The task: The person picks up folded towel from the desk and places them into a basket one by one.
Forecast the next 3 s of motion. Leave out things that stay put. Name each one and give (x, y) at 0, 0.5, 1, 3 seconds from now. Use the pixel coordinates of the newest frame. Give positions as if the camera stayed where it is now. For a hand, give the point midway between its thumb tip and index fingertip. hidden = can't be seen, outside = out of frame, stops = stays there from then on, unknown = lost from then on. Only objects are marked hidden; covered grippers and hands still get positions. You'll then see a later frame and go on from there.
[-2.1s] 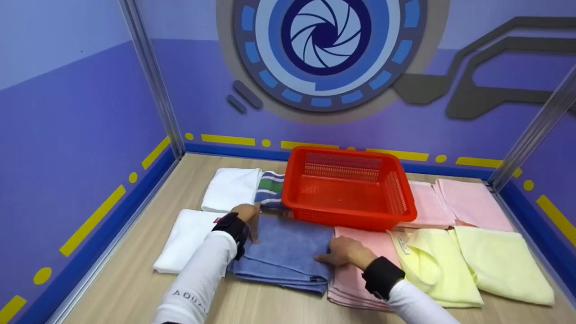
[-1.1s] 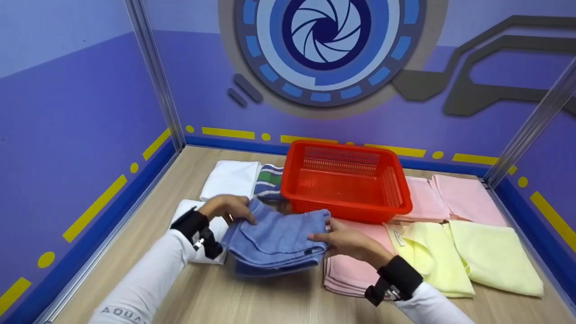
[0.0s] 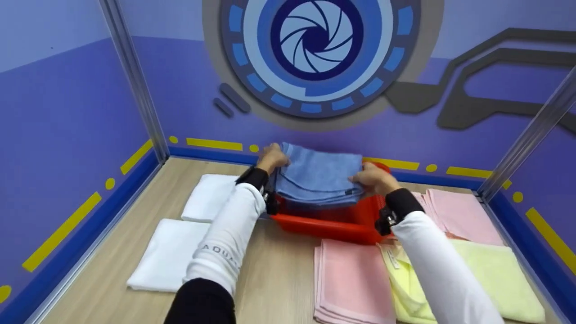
blue folded towel: (319, 176) (329, 201) (325, 198) (323, 200)
pink folded towel: (354, 282) (354, 282) (354, 282) (326, 275)
left hand: (288, 163) (302, 181) unknown
right hand: (355, 179) (357, 207) (349, 218) (356, 282)

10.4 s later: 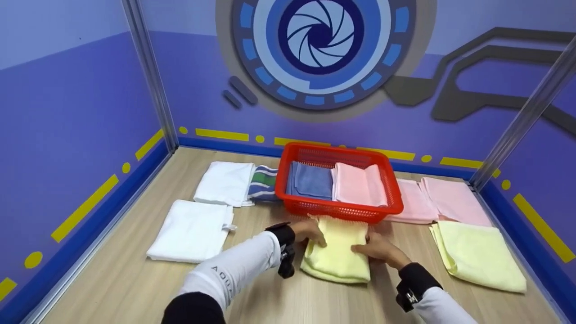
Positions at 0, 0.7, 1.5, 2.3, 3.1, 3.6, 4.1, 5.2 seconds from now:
yellow folded towel with tag: (337, 249) (339, 218) (325, 161) (313, 178) stops
yellow folded towel: (479, 256) (479, 256) (479, 256) (479, 256) (458, 260) (410, 251) (388, 255) (344, 248)
left hand: (325, 246) (320, 208) (308, 153) unknown
right hand: (357, 246) (357, 210) (349, 163) (431, 188) (463, 270) (412, 258) (386, 257) (350, 241)

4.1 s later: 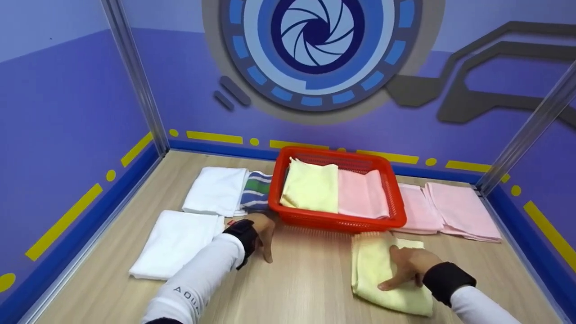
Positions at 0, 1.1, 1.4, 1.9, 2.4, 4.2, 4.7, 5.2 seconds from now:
yellow folded towel: (390, 273) (342, 266) (344, 269) (340, 270) (351, 272) (360, 189) stops
pink folded towel: (418, 209) (418, 209) (418, 209) (418, 209) (418, 209) (418, 209) (414, 227) (410, 245)
right hand: (388, 271) (350, 255) (373, 260) (370, 274) (373, 255) (423, 196) unknown

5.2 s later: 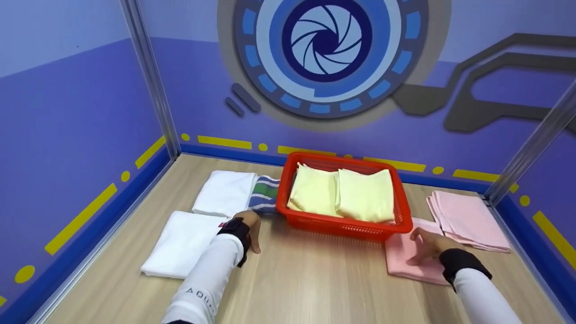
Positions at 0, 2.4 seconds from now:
pink folded towel: (417, 252) (319, 266)
right hand: (412, 254) (343, 266)

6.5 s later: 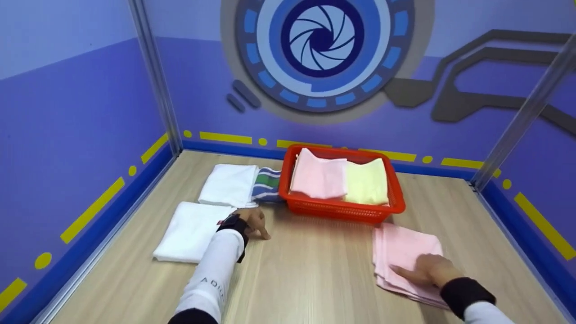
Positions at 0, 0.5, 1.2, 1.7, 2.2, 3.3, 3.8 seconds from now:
pink folded towel: hidden (341, 245) (344, 250) (347, 246) (361, 190) (368, 181) (369, 182)
left hand: (268, 236) (269, 236) (326, 242) (330, 239) (334, 183) (335, 170) unknown

